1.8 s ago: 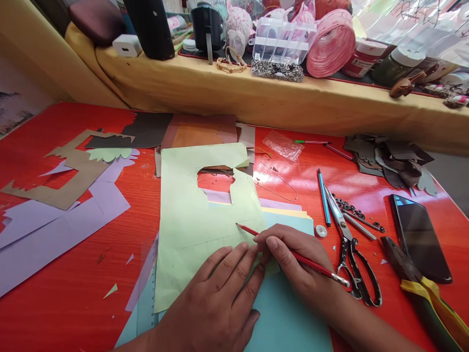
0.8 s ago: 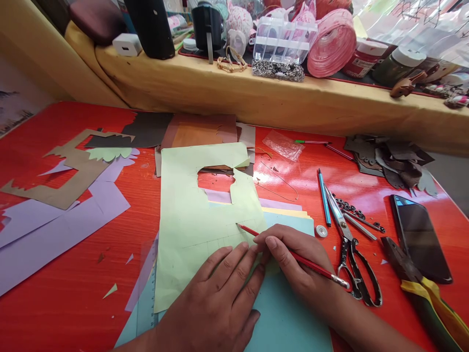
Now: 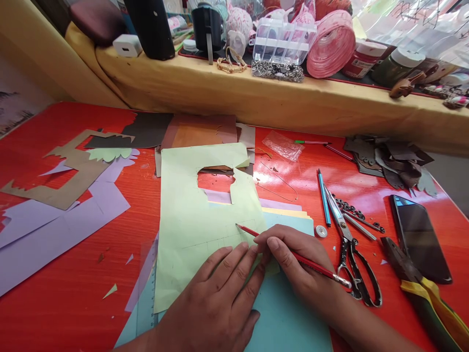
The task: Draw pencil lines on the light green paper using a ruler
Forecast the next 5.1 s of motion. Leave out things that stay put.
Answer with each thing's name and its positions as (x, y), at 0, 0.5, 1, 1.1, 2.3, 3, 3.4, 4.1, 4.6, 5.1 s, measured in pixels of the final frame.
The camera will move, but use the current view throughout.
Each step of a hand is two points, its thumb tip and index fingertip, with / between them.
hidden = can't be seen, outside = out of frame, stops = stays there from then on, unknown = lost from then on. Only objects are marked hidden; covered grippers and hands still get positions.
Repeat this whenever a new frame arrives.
right hand: (266, 236)/(252, 249) (265, 236)/(254, 251) (270, 236)/(257, 248) (275, 233)/(260, 244) (265, 238)/(254, 251) (277, 235)/(261, 244) (272, 239)/(259, 249) (261, 246)/(246, 253) (260, 245)/(248, 254) (261, 244)/(250, 255)

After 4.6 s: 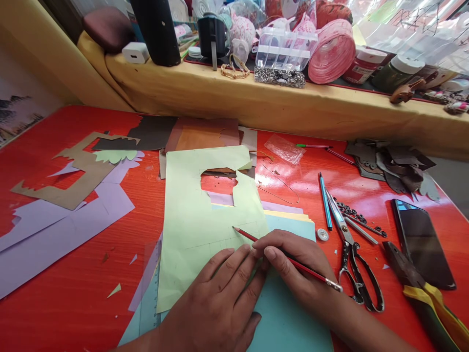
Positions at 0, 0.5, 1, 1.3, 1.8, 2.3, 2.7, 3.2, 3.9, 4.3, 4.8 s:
red pencil: (287, 258) (287, 258) (287, 257) (286, 257) (287, 258) (286, 257) (287, 257) (289, 259) (288, 258) (313, 246) (319, 246)
left hand: (262, 309)/(271, 264) (263, 308)/(269, 264) (264, 309)/(270, 266) (264, 308)/(270, 265) (263, 307)/(269, 265) (264, 308)/(270, 265) (264, 308)/(270, 264) (263, 308)/(269, 265) (263, 310)/(271, 265) (263, 310)/(268, 270) (264, 310)/(266, 274)
right hand: (262, 247)/(250, 256) (263, 246)/(252, 257) (262, 245)/(252, 256) (262, 245)/(252, 257) (263, 245)/(253, 257) (262, 245)/(252, 257) (262, 246)/(251, 255) (264, 244)/(253, 254) (265, 246)/(253, 256) (300, 224)/(280, 241) (312, 224)/(287, 239)

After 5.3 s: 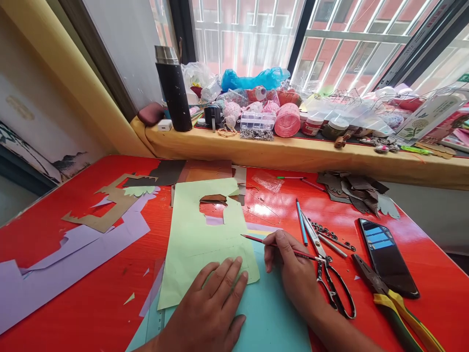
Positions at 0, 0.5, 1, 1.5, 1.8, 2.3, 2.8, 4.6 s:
left hand: (249, 308)/(250, 275) (248, 312)/(249, 282) stops
right hand: (276, 229)/(263, 246) (273, 230)/(263, 247) (273, 231)/(263, 248) (269, 231)/(260, 250) (270, 232)/(260, 251) (268, 233)/(259, 251) (267, 233)/(258, 250) (267, 233)/(252, 254)

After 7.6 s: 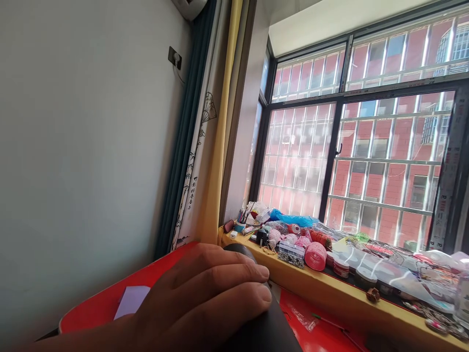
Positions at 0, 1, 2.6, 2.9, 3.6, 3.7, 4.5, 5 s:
black thermos flask: hidden hidden hidden hidden (241, 296) (240, 245) (242, 226) (243, 219)

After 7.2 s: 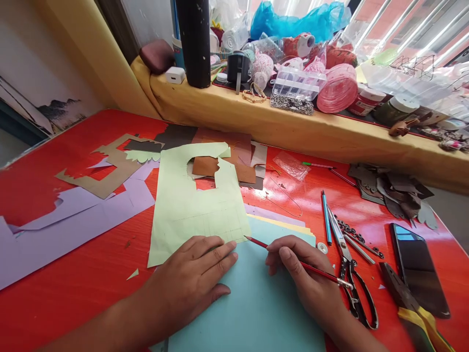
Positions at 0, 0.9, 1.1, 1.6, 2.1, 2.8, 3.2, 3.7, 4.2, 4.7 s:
red pencil: (298, 261) (292, 264) (293, 267) (287, 270) stops
right hand: (278, 245)/(267, 256) (269, 250)/(261, 261) (267, 254)/(260, 264) (262, 259)/(255, 266) stops

